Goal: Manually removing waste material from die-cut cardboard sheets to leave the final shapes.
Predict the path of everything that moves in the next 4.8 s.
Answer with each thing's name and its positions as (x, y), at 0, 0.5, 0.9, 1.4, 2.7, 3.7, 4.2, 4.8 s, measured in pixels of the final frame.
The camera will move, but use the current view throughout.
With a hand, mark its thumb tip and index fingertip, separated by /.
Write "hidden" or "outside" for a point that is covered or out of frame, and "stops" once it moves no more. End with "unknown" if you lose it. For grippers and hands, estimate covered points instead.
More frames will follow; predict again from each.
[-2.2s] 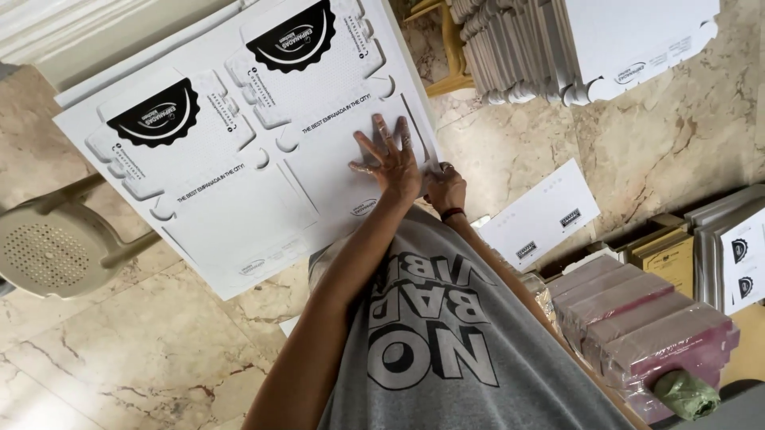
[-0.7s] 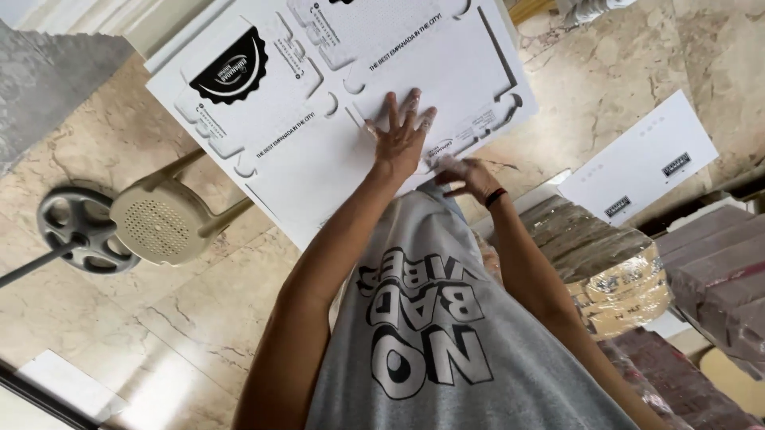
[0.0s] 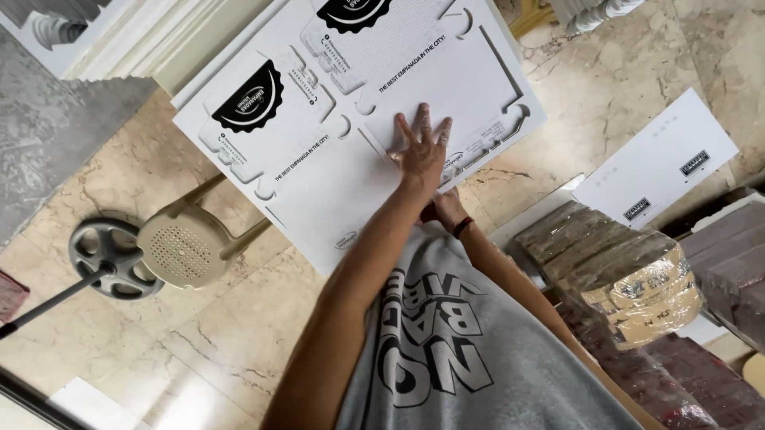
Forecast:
white printed die-cut box blank: (412, 67) (411, 70) (414, 68) (422, 68) (441, 76) outside outside outside
white cardboard waste frame: (354, 116) (348, 125) (345, 120) (348, 123) (364, 138) (352, 122) (353, 125) (362, 114)
left hand: (427, 159)/(448, 122) (420, 164)/(447, 119) (427, 160)/(452, 119) (466, 165)/(453, 128) (476, 227)/(476, 224) (425, 176)/(427, 171) (395, 249)/(369, 266) (337, 270)/(328, 266)
right hand: (426, 195)/(434, 191) (416, 195)/(411, 205) (414, 206)/(410, 205) (536, 112)/(534, 113) (521, 105)/(516, 109) outside outside (482, 163)/(481, 167)

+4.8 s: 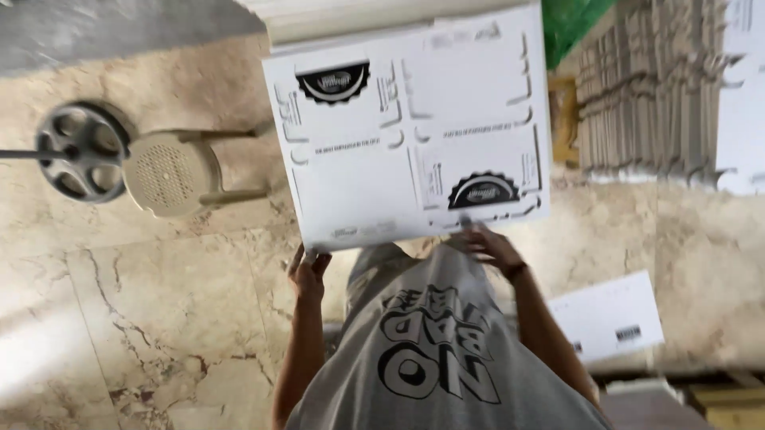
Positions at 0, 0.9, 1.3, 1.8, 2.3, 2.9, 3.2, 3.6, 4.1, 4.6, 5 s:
white cardboard waste frame: (409, 137) (400, 148) (404, 146) (403, 144) (401, 140) (394, 137) (401, 142) (401, 149) (402, 168) (399, 157) (397, 144)
left hand: (312, 252)/(304, 245) (398, 212)/(371, 170) (394, 215)/(385, 170) (398, 224)/(401, 172) (395, 224)/(401, 173) (388, 224)/(390, 174) (366, 221)/(383, 180) (323, 237)/(356, 203) (315, 221)/(353, 202) (317, 217)/(355, 205) (322, 217)/(355, 206)
right hand: (483, 226)/(478, 231) (408, 249)/(408, 233) (410, 238)/(415, 244) (405, 235)/(411, 238) (398, 225)/(399, 251) (396, 229)/(398, 232) (419, 221)/(415, 244) (338, 247)/(346, 244) (310, 251)/(306, 267) (312, 244)/(308, 256) (307, 244)/(299, 256)

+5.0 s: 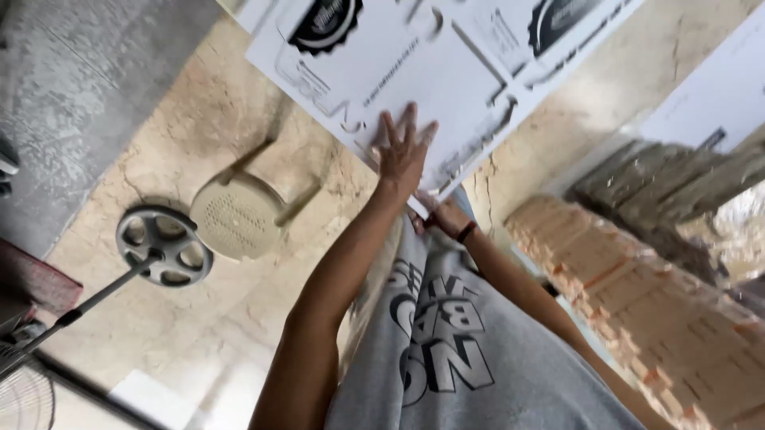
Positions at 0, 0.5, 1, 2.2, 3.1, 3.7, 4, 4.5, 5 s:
white cardboard waste frame: (447, 14) (449, 17) (443, 20) outside outside outside outside outside outside
left hand: (405, 160)/(432, 126) (365, 155)/(319, 139) (373, 144)/(327, 129) (301, 142)/(289, 114) (223, 149)/(171, 39) outside outside outside (308, 2)/outside
right hand: (415, 193)/(413, 209) (617, 55)/(626, 56) outside outside outside unknown

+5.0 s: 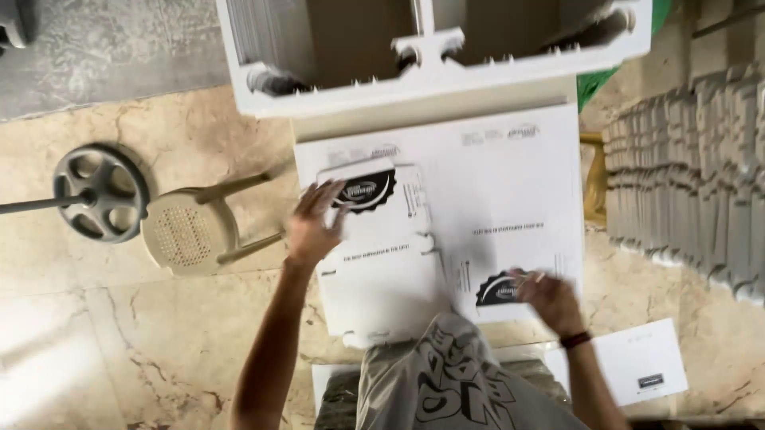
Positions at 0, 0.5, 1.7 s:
white printed die-cut box blank: (377, 254) (368, 266) outside
left hand: (338, 205)/(339, 179) (350, 215)/(346, 188) outside
right hand: (525, 270)/(540, 262) (433, 341)/(436, 337) outside

